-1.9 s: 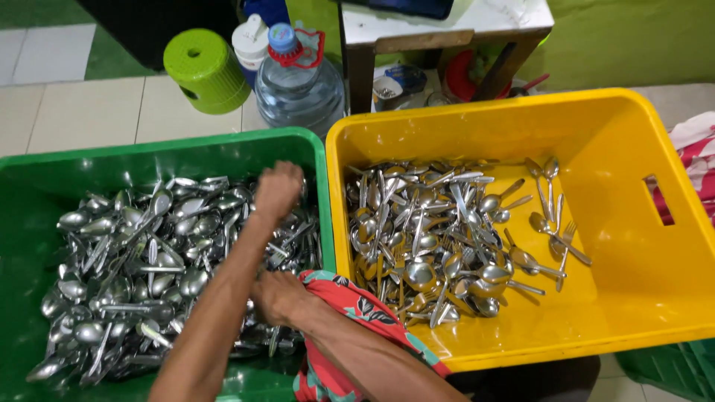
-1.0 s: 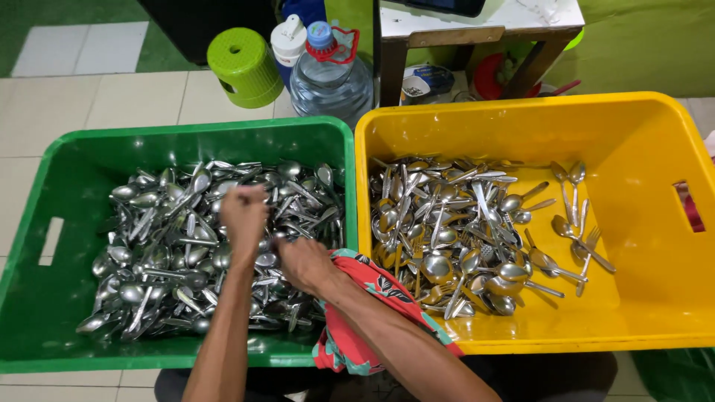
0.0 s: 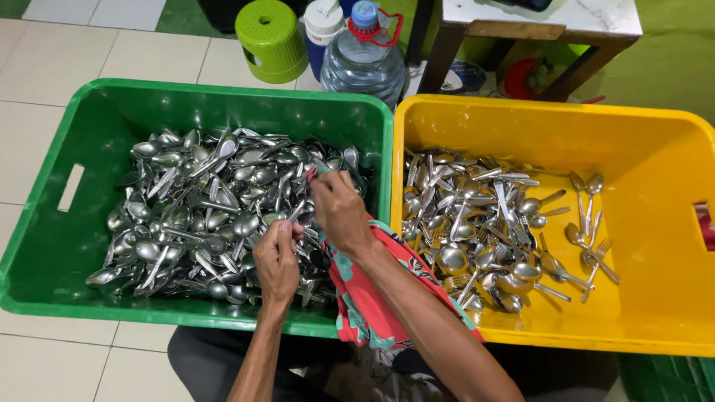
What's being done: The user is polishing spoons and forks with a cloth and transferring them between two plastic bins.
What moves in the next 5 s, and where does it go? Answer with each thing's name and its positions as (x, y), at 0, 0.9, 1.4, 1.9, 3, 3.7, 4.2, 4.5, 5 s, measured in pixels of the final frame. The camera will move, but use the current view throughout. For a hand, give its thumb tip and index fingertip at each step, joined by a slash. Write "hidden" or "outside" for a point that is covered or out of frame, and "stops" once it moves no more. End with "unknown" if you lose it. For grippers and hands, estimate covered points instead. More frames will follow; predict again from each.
red and teal floral cloth: (374, 285) (358, 271) (359, 283) (363, 290) (372, 298) (372, 292) (378, 288) stops
small steel spoon: (299, 208) (313, 203) (301, 190) (306, 218) (277, 213) (285, 217) (307, 218) (302, 220) (308, 210)
left hand: (283, 225)/(303, 234) (290, 230)/(304, 243) (291, 222)/(310, 238) (307, 236)/(313, 253) (256, 198)/(287, 202) (263, 221)/(277, 214) (299, 230)/(316, 241) (287, 229)/(305, 228) (297, 232)/(308, 223)
right hand: (316, 191)/(311, 188) (349, 174)/(332, 166) (324, 200)/(308, 192) (312, 202)/(309, 207) (295, 232)/(294, 244) (317, 208)/(311, 214) (314, 195)/(320, 200) (335, 181)/(336, 181) (328, 182)/(321, 193)

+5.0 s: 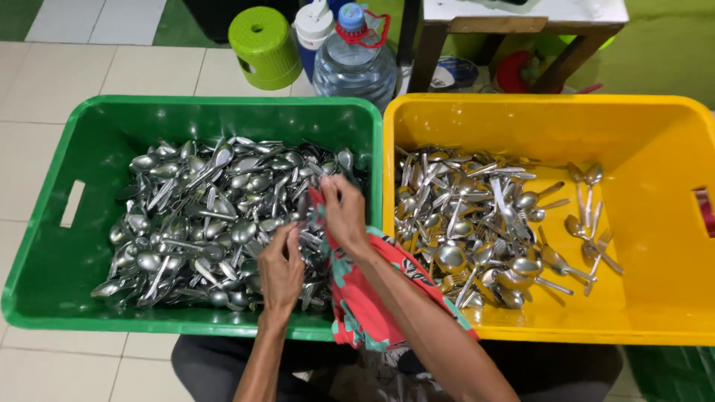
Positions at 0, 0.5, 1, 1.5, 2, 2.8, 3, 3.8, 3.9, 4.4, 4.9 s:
red and teal floral cloth: (369, 285) (374, 295) (379, 290) (375, 294) (381, 288) (377, 290) (379, 290) (375, 295) (376, 298) (380, 301) (374, 294)
small steel spoon: (302, 212) (296, 212) (289, 207) (257, 212) (265, 207) (295, 215) (292, 212) hidden hidden hidden hidden
left hand: (291, 234)/(303, 225) (290, 199)/(313, 190) (273, 197)/(297, 189) (230, 205)/(240, 199) (237, 193)/(246, 193) (292, 241)/(288, 213) (285, 217)/(296, 201) (339, 133)/(348, 132) (327, 169)/(326, 169) (308, 174)/(308, 175) (321, 196)/(326, 196)
right hand: (319, 184)/(314, 195) (289, 221)/(297, 232) (291, 226)/(282, 215) (288, 239)/(301, 237) (296, 232)/(287, 216) (299, 212)/(302, 207) (288, 224)/(294, 223) (299, 265)/(302, 264) (299, 260)/(300, 261) (299, 262)/(298, 259) (300, 269)/(300, 262)

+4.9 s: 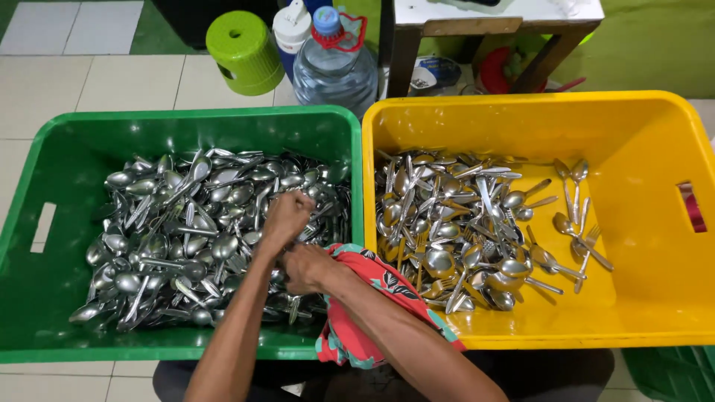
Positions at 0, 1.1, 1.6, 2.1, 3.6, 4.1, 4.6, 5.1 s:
red and teal floral cloth: (366, 304) (328, 315) (479, 303) (347, 288) (347, 286) (350, 291) (350, 292) (361, 291)
large steel spoon: (304, 201) (213, 181) (263, 196) (281, 209) (277, 231) (305, 228) (287, 235) (248, 214)
left hand: (311, 207)/(316, 207) (235, 240)/(258, 254) (267, 267)/(290, 249) (267, 244)/(283, 250) (266, 274)/(268, 271) (310, 286)/(298, 251) (267, 189)/(283, 172) (219, 188)/(240, 184)
right hand: (291, 281)/(291, 274) (299, 284)/(297, 282) (406, 294)/(409, 323) (279, 222)/(277, 201) (304, 191)/(301, 196) (308, 203)/(311, 191) (298, 204)/(292, 207) (279, 250)/(271, 235)

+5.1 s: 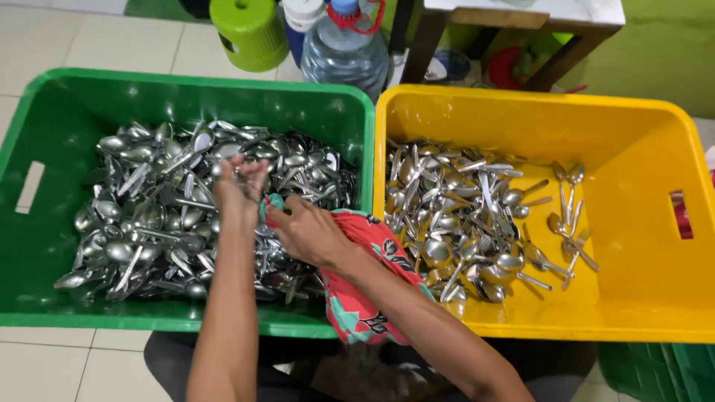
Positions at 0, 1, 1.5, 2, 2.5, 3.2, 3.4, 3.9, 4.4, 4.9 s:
red and teal floral cloth: (360, 277) (351, 278) (363, 282) (356, 281) (340, 270) (340, 273) (339, 281) (356, 285) (353, 286) (359, 288)
large steel spoon: (246, 192) (237, 193) (300, 217) (228, 164) (285, 209) (287, 201) (285, 211) (291, 206) (266, 205) (273, 199)
left hand: (215, 163)/(237, 160) (197, 166)/(210, 161) (295, 217)/(309, 195) (236, 174)/(254, 169) (265, 228)/(280, 241) (279, 238)/(280, 222) (285, 241)/(292, 233) (257, 181)/(275, 173) (245, 169)/(258, 156) (241, 175)/(254, 164)
right hand: (278, 231)/(269, 215) (276, 234)/(277, 218) (301, 193)/(305, 180) (291, 197)/(291, 210) (323, 168)/(308, 159) (289, 190)/(299, 175) (285, 196)/(279, 187) (297, 188)/(296, 171) (270, 222)/(247, 190) (276, 214)/(262, 190)

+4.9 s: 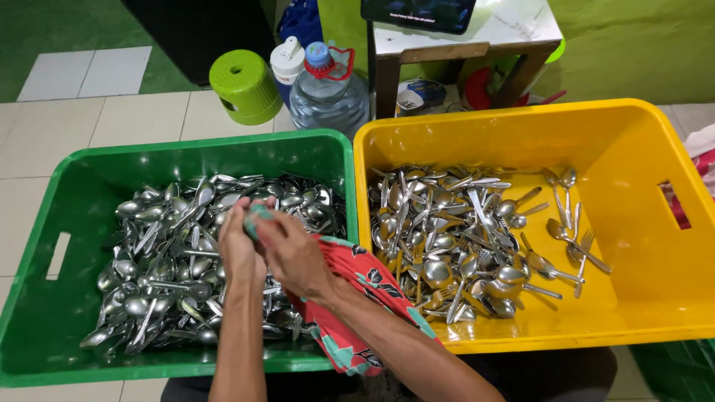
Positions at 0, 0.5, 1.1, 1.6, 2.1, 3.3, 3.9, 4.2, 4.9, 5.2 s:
red and teal floral cloth: (352, 304) (333, 303) (347, 296) (336, 306) (359, 310) (361, 310) (339, 293) (340, 295) stops
large steel spoon: (252, 228) (224, 225) (229, 220) (202, 234) (489, 191) (565, 215) stops
steel spoon: hidden hidden hidden hidden hidden (273, 225) (275, 224) (282, 226) (298, 230) (288, 233)
left hand: (234, 212)/(246, 200) (180, 205)/(205, 193) (198, 206)/(227, 198) (141, 219)/(164, 213) (279, 183)/(270, 176) (281, 220)/(285, 219) (264, 230)/(273, 238) (267, 235)/(274, 242) (309, 262)/(308, 265) (252, 215)/(269, 203)
right hand: (268, 243)/(251, 222) (254, 250)/(263, 247) (250, 252)/(235, 231) (260, 270)/(262, 284) (275, 296)/(281, 301) (277, 278)/(289, 282) (295, 210)/(288, 192) (297, 210)/(292, 199) (300, 203)/(302, 203) (279, 214)/(293, 225)

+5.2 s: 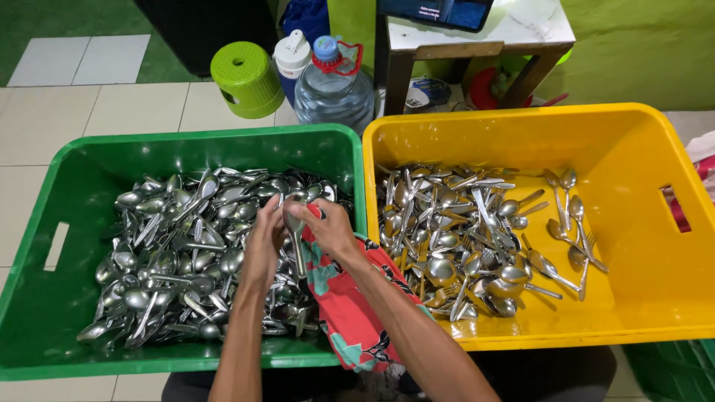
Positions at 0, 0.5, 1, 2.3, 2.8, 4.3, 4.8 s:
steel spoon: (296, 230) (265, 226) (290, 234) (276, 237) (284, 224) (271, 230) hidden
left hand: (261, 211)/(276, 198) (236, 202)/(260, 198) (272, 197)/(302, 192) (257, 221)/(248, 208) (267, 211)/(275, 202) (246, 208)/(271, 210) (297, 155)/(297, 125)
right hand: (287, 211)/(301, 221) (294, 218)/(297, 192) (287, 225)/(284, 218) (312, 208)/(310, 195) (285, 236)/(282, 208) (285, 259)/(273, 245) (279, 284)/(286, 274)

